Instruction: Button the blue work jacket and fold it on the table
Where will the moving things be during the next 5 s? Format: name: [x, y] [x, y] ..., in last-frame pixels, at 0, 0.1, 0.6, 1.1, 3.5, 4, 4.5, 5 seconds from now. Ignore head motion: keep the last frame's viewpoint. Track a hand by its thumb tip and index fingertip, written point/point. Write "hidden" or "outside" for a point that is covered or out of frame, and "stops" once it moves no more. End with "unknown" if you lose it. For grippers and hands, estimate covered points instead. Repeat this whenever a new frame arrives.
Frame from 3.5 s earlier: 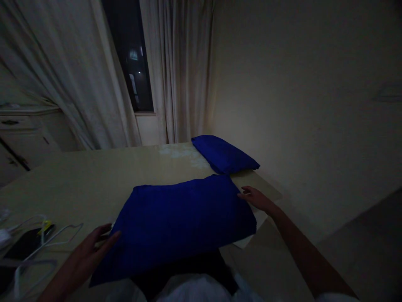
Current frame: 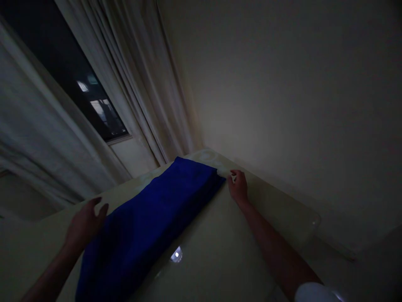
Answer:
blue work jacket with reflective stripes: [151, 218] [153, 214] [152, 214] [113, 215] [156, 226] [181, 273] [169, 265] [177, 257]
blue work jacket with reflective stripes: [165, 239] [164, 237] [159, 235] [104, 243] [14, 255] stops
left hand: [112, 209]/[108, 203] [138, 221]/[133, 205] [145, 255]/[152, 225] [57, 272]/[81, 243] [19, 286]/[60, 254] outside outside outside
right hand: [230, 176]/[231, 171] [223, 178]/[225, 172] [218, 176]/[219, 169] [166, 185]/[170, 179] [233, 197]/[224, 191] [186, 203]/[188, 195] unknown

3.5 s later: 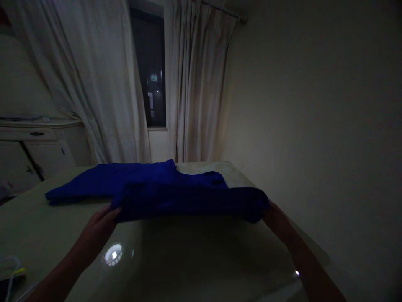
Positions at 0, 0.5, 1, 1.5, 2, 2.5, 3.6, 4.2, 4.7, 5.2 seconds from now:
blue work jacket with reflective stripes: [192, 201] [197, 245] [191, 234] [193, 234] [193, 229] [190, 231] [188, 235] [189, 242] [182, 231] [184, 231]
left hand: [127, 194]/[135, 189] [145, 267]/[156, 242] [149, 263]/[156, 243] [148, 264]/[156, 244] [149, 265]/[156, 243] [147, 264]/[155, 245] [146, 263]/[154, 245] [148, 264]/[154, 246] [145, 265]/[154, 247] [144, 265]/[155, 245]
right hand: [260, 202]/[250, 197] [214, 196]/[215, 191] unknown

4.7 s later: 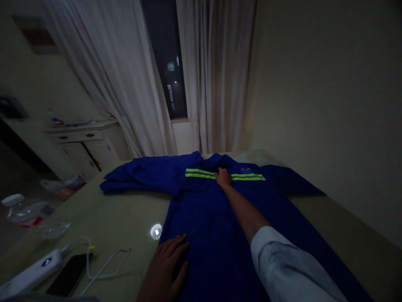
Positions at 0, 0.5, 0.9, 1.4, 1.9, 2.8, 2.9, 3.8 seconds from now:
blue work jacket with reflective stripes: [217, 228] [220, 229] [223, 230] [221, 223] [224, 221] [222, 224] [221, 226] [239, 241]
left hand: [184, 260]/[191, 244] [183, 260]/[191, 242] [183, 260]/[191, 243] [210, 193]/[213, 187] [217, 184]/[217, 174] [217, 180]/[218, 172] [216, 180]/[217, 172] [219, 181]/[219, 178]
right hand: [215, 172]/[217, 170] [218, 170]/[216, 171] [219, 172]/[217, 172] [219, 172]/[217, 173] [219, 173]/[217, 174] [219, 173]/[217, 172] [218, 174]/[217, 172] outside

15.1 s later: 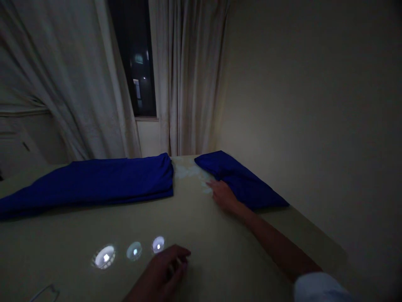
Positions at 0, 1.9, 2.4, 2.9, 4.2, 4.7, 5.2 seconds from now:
blue work jacket with reflective stripes: [97, 182] [183, 194] [191, 240] [175, 242] [192, 237] [188, 231] [189, 242]
right hand: [214, 196]/[207, 187] [263, 181]/[255, 184] [211, 187]/[209, 175] [165, 129]/[164, 119] [191, 184]/[193, 177] [186, 169]/[187, 168] [188, 223]/[185, 217]

